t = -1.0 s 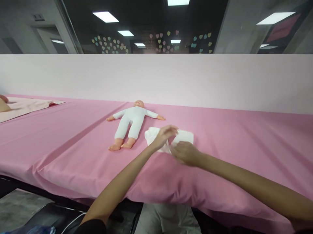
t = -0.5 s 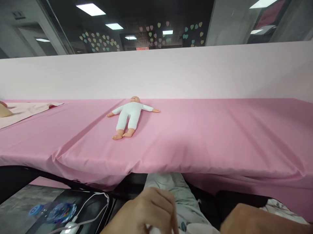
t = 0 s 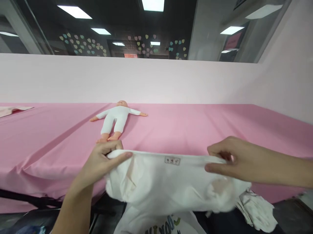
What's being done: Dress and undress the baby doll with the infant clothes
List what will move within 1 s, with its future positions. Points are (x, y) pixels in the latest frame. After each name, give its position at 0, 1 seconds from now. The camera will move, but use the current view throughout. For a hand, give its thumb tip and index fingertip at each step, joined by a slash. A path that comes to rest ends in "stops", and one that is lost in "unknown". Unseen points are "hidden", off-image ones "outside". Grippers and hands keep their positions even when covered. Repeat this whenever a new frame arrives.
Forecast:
white infant garment with faint pink print: (172, 182) (141, 179)
left hand: (130, 152)/(113, 159) (117, 169)/(129, 174)

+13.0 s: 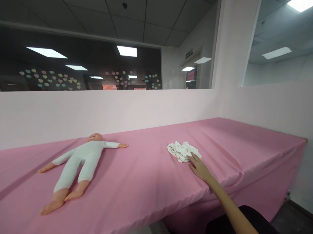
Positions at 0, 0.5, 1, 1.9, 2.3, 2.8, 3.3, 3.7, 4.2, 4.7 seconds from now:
green-print infant shirt: (185, 151) (185, 151) (183, 150) (147, 153) (90, 161) (114, 134) (129, 157) (122, 155) (115, 165) (136, 169)
right hand: (190, 164)/(187, 156) (191, 164)/(188, 157) (192, 148)/(190, 149) (144, 126)/(148, 125) (140, 136)/(146, 132) (123, 136)/(123, 132) (121, 117)/(120, 111) (124, 174)/(137, 165) (134, 142)/(137, 144) (127, 134)/(130, 127)

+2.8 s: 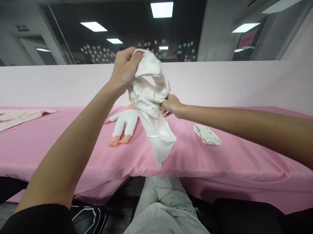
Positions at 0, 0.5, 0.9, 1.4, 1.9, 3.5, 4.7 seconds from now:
baby doll with white body: (128, 118) (128, 118) (128, 118) (128, 118) (128, 118) (128, 118) (133, 103)
green-print infant shirt: (152, 101) (163, 122) (157, 119) (150, 127) (170, 132) (166, 129) (166, 123)
left hand: (141, 55)/(142, 63) (165, 91)/(166, 85) (160, 80)/(159, 80) (136, 89)/(134, 81) (163, 106)/(159, 107) (147, 117)/(146, 120) (127, 109)/(124, 113)
right hand: (158, 104)/(158, 101) (159, 84)/(159, 78) (157, 136)/(167, 132) (165, 113)/(169, 114) (163, 103)/(166, 96) (176, 118)/(179, 118) (134, 108)/(134, 112)

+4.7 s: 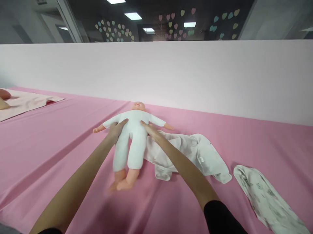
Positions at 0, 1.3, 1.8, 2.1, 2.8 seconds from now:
baby doll with white body: (133, 127) (182, 147) (186, 147) (183, 148) (185, 150)
green-print infant shirt: (188, 153) (205, 161) (166, 154) (160, 156) (167, 158)
left hand: (129, 119)/(126, 123) (163, 148)/(166, 151) (161, 137)/(155, 132) (151, 128)/(154, 128) (171, 131)/(174, 128)
right hand: (140, 121)/(140, 124) (150, 140)/(146, 138) (169, 122)/(172, 120) (158, 133)/(155, 130) (162, 138)/(161, 130)

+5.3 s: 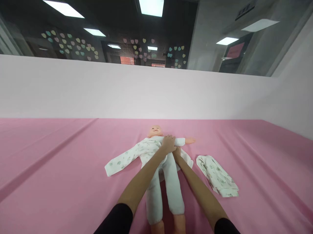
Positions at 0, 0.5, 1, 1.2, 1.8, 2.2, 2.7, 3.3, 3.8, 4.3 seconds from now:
baby doll with white body: (159, 155) (157, 154) (157, 155) (155, 155) (153, 158) (153, 157) (154, 158) (155, 161) stops
green-print infant shirt: (148, 150) (146, 150) (147, 151) (147, 150) (147, 151) (147, 152) (149, 151) (154, 156) stops
left hand: (176, 146)/(174, 141) (174, 143)/(179, 133) (173, 140)/(174, 131) (170, 141)/(173, 132) (169, 146)/(173, 138) (172, 148)/(178, 141) (173, 147)/(176, 145) (165, 134)/(166, 135) (144, 141)/(147, 136) (152, 140)/(150, 138)
right hand: (166, 143)/(168, 143) (170, 144)/(170, 142) (176, 142)/(175, 140) (185, 136)/(184, 136) (186, 137)/(184, 134) (186, 138)/(182, 134) (178, 139)/(175, 135) (166, 148)/(159, 147) (160, 155)/(157, 155) (153, 141)/(153, 142)

